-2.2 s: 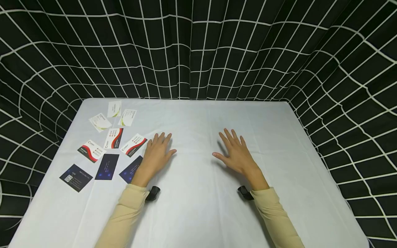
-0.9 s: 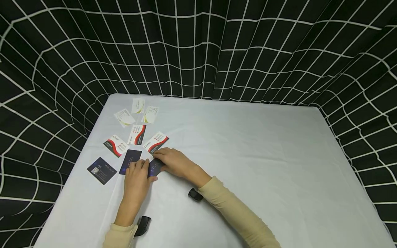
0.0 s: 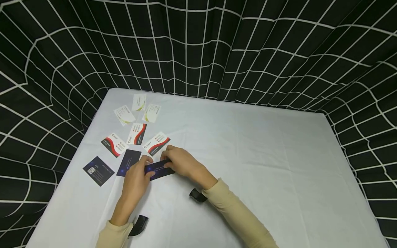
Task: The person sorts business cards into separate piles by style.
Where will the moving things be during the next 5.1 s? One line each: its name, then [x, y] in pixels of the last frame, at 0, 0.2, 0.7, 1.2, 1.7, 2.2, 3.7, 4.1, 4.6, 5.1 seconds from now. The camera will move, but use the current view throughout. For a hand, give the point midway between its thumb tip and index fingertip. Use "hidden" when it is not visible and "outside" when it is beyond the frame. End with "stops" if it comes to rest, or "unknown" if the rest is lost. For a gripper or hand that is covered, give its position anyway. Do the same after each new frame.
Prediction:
dark blue business card: [159, 169] [167, 165] [191, 152] [195, 151] stops
dark blue business card: [128, 163] [128, 163] [128, 163] [128, 163] [128, 163] [128, 163] [128, 162] [130, 161] [146, 156] [183, 150]
left hand: [157, 168] [164, 162] [188, 146] [191, 146] [190, 147] [190, 147] [131, 171] [131, 169] [141, 157] [178, 145]
right hand: [167, 165] [175, 161] [203, 147] [207, 147] [207, 147] [207, 149] [137, 161] [140, 154] [159, 151] [198, 153]

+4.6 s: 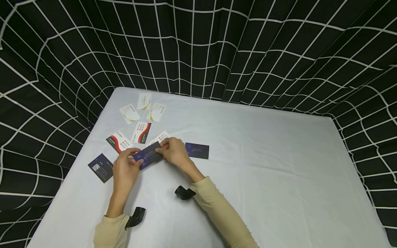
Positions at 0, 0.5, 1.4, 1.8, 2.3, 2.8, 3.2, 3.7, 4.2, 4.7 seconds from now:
dark blue business card: [148, 155] [185, 150] [200, 150] [200, 151] [201, 150] [201, 151] [201, 151] stops
left hand: [144, 156] [180, 145] [194, 146] [194, 147] [194, 147] [193, 148] [194, 147] [173, 147] [116, 155] [111, 161]
right hand: [161, 151] [201, 153] [213, 155] [212, 156] [212, 156] [212, 156] [212, 156] [197, 154] [151, 162] [116, 173]

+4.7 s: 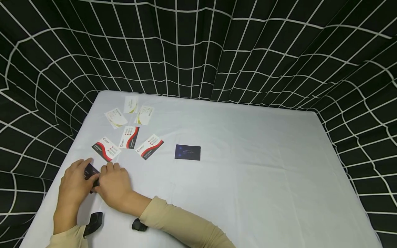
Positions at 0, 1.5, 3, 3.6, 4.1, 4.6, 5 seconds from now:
dark business card with QR code: [92, 174] [125, 174] [197, 153] stops
left hand: [98, 169] [114, 167] [185, 147] [184, 148] [183, 146] [155, 148] [150, 150]
right hand: [103, 181] [133, 167] [202, 148] [201, 150] [200, 149] [178, 147] [158, 145]

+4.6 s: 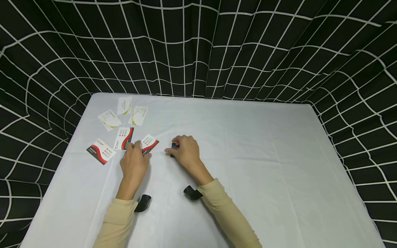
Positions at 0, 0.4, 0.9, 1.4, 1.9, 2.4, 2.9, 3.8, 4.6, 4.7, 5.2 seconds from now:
red and white business card: [148, 143] [145, 145] [145, 146] [149, 146] [179, 145] [208, 147] [214, 150] [216, 151] [210, 152] stops
left hand: [149, 148] [144, 150] [144, 150] [146, 146] [174, 142] [205, 142] [210, 145] [209, 148] [192, 146] [182, 146] [128, 141]
right hand: [173, 146] [153, 144] [154, 141] [162, 139] [193, 139] [223, 147] [227, 152] [227, 153] [212, 150] [204, 148] [146, 137]

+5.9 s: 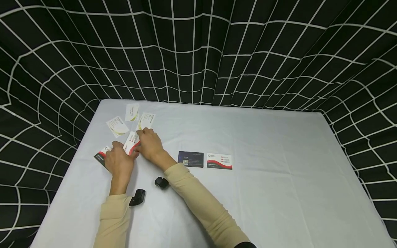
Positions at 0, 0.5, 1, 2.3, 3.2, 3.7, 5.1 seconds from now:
red and white business card: [132, 143] [139, 138] [170, 144] [224, 160] [223, 162] [223, 161] [221, 165]
left hand: [132, 150] [136, 137] [165, 139] [216, 155] [215, 156] [215, 156] [114, 147]
right hand: [140, 140] [150, 134] [184, 141] [236, 165] [235, 167] [235, 167] [172, 163]

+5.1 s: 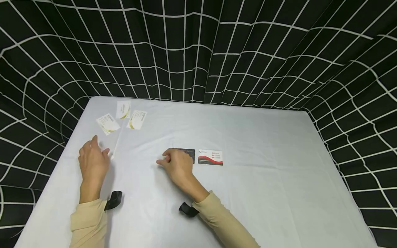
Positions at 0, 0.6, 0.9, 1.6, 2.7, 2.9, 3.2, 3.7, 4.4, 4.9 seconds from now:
red and white business card: hidden [101, 155] [96, 153] [99, 154] [197, 152] [206, 155] [211, 155] stops
left hand: [104, 144] [100, 152] [99, 154] [89, 153] [189, 154] [198, 156] [204, 157] [206, 158] [204, 157] [173, 139]
right hand: [163, 159] [119, 166] [108, 164] [110, 156] [210, 151] [219, 155] [225, 158] [226, 160] [225, 161] [215, 149]

